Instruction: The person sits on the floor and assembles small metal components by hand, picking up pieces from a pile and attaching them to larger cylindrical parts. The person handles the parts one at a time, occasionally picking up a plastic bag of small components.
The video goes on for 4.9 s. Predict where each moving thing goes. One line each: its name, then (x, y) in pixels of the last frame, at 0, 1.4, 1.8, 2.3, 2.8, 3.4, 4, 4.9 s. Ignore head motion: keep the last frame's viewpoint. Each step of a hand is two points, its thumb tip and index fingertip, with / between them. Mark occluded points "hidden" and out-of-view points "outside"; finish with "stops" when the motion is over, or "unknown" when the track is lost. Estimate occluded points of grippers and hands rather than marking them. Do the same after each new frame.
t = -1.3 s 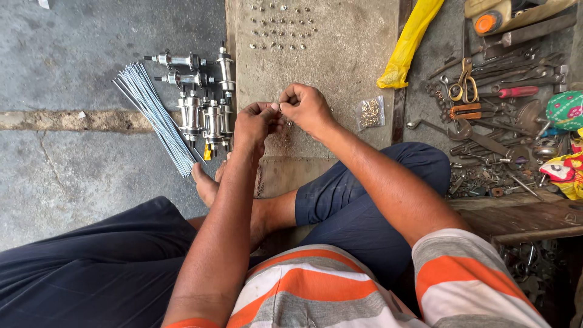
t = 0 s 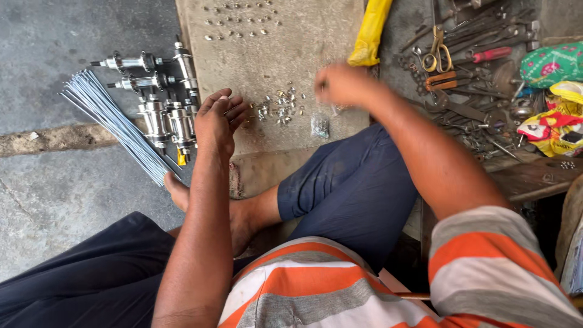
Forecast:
clear plastic bag of brass parts: (338, 107) (317, 95) (274, 114) (281, 120) (277, 118) (278, 119) (279, 121) (338, 83)
handful of brass spoke nipples: hidden hidden hidden hidden hidden (295, 115) (288, 99) hidden
left hand: (223, 99)/(228, 90) (267, 114)/(263, 88) (278, 118)/(271, 104) (284, 128)/(276, 117) (286, 124)/(274, 116) (281, 126)/(270, 112) (261, 99)/(273, 101) (234, 94)/(250, 97)
right hand: (322, 98)/(321, 91) (335, 95)/(334, 89) (296, 94)/(289, 98) (287, 96)/(282, 110) (284, 103)/(279, 111) (287, 101)/(281, 107) (283, 110)/(281, 106) (294, 95)/(291, 87)

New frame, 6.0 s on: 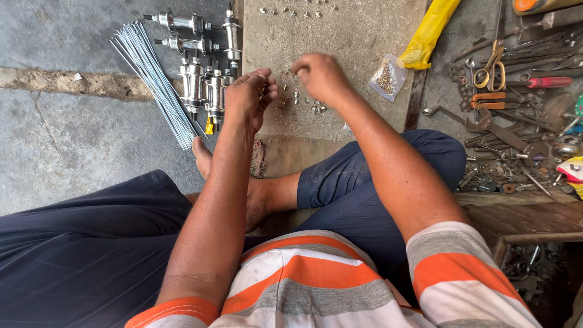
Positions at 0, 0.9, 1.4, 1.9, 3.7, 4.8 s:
handful of brass spoke nipples: (262, 90) (271, 96) (266, 85) (270, 94) (277, 88) hidden
left hand: (261, 77)/(267, 72) (278, 75)/(271, 80) (274, 77)/(274, 76) (269, 73)/(272, 78) (282, 75)/(285, 69) (286, 68)/(288, 66)
right hand: (302, 72)/(297, 70) (313, 66)/(314, 62) (301, 62)/(305, 61) (277, 75)/(281, 73) outside outside

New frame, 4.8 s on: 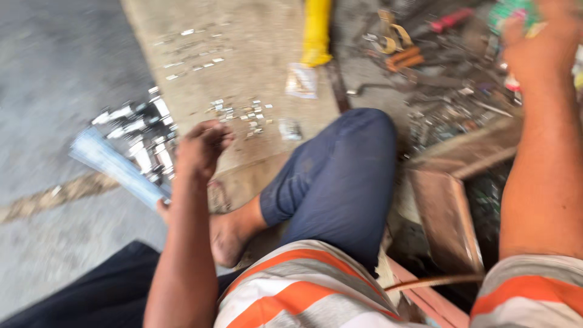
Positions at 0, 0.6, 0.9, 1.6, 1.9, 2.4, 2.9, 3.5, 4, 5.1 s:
handful of brass spoke nipples: hidden (210, 144) (217, 139) (217, 134) (218, 131) (204, 131) (209, 130) (206, 120) (202, 123) (203, 131)
left hand: (217, 128)/(219, 124) (208, 125)/(211, 125) (215, 119)/(218, 123) (213, 116)/(221, 120) (210, 117)/(220, 117) (203, 116)/(205, 114) (206, 116)/(206, 114) (211, 116)/(213, 112) (213, 117)/(211, 113) (195, 115)/(206, 113)
right hand: (504, 37)/outside (263, 102)/(264, 100) (257, 102)/(258, 99) (219, 118)/(219, 114) (232, 92)/(231, 89) (245, 19)/(244, 6) (226, 96)/(226, 91) (216, 107)/(215, 105) (213, 114)/(212, 111) (241, 15)/(249, 16)

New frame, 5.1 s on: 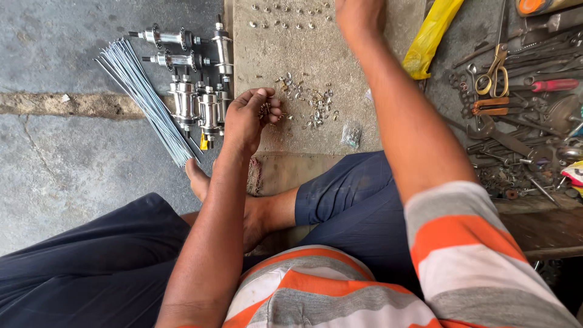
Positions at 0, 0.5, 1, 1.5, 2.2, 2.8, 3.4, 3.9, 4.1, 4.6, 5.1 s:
handful of brass spoke nipples: (264, 110) (268, 112) (263, 113) (267, 112) (264, 109) (267, 116) (254, 102) (265, 112) stops
right hand: outside (292, 77)/(292, 77) (271, 96)/(271, 93) (271, 101)/(274, 96) (270, 100)/(274, 95) outside (283, 81)/(282, 80) (281, 81)/(281, 80) (279, 78)/(278, 78) (291, 73)/(291, 71) (274, 84)/(277, 83)

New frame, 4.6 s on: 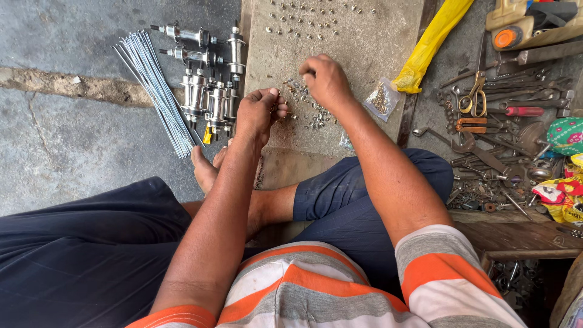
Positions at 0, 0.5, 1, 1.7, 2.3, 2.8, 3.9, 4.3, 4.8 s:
right hand: (304, 73)/(303, 72) (287, 81)/(290, 81) (277, 94)/(281, 91) (350, 13)/(354, 10) (295, 81)/(301, 78) (284, 81)/(287, 78) (355, 21)/(357, 20) (304, 81)/(305, 78) (296, 85)/(298, 85)

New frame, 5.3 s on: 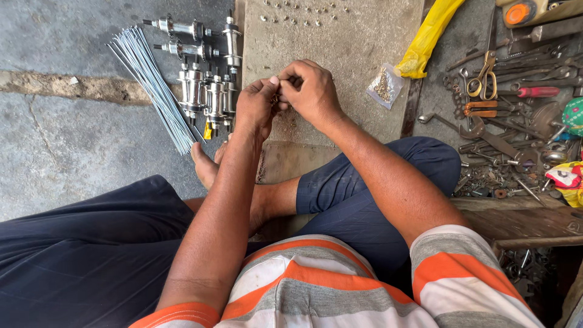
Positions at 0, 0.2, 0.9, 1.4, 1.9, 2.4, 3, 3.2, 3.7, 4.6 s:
left hand: (273, 78)/(280, 84) (271, 77)/(279, 84) (281, 86)/(284, 84) (274, 86)/(274, 80) (280, 85)/(283, 87) (276, 84)/(288, 87) (277, 85)/(284, 81) (279, 82)/(287, 84) (282, 88)/(283, 86) (289, 92)/(288, 83)
right hand: (282, 84)/(286, 81) (280, 85)/(283, 82) (350, 25)/(355, 19) (305, 83)/(306, 79) (290, 85)/(289, 82) (294, 86)/(296, 82) (360, 3)/outside (325, 40)/(325, 38) (304, 80)/(309, 78) (298, 93)/(296, 89)

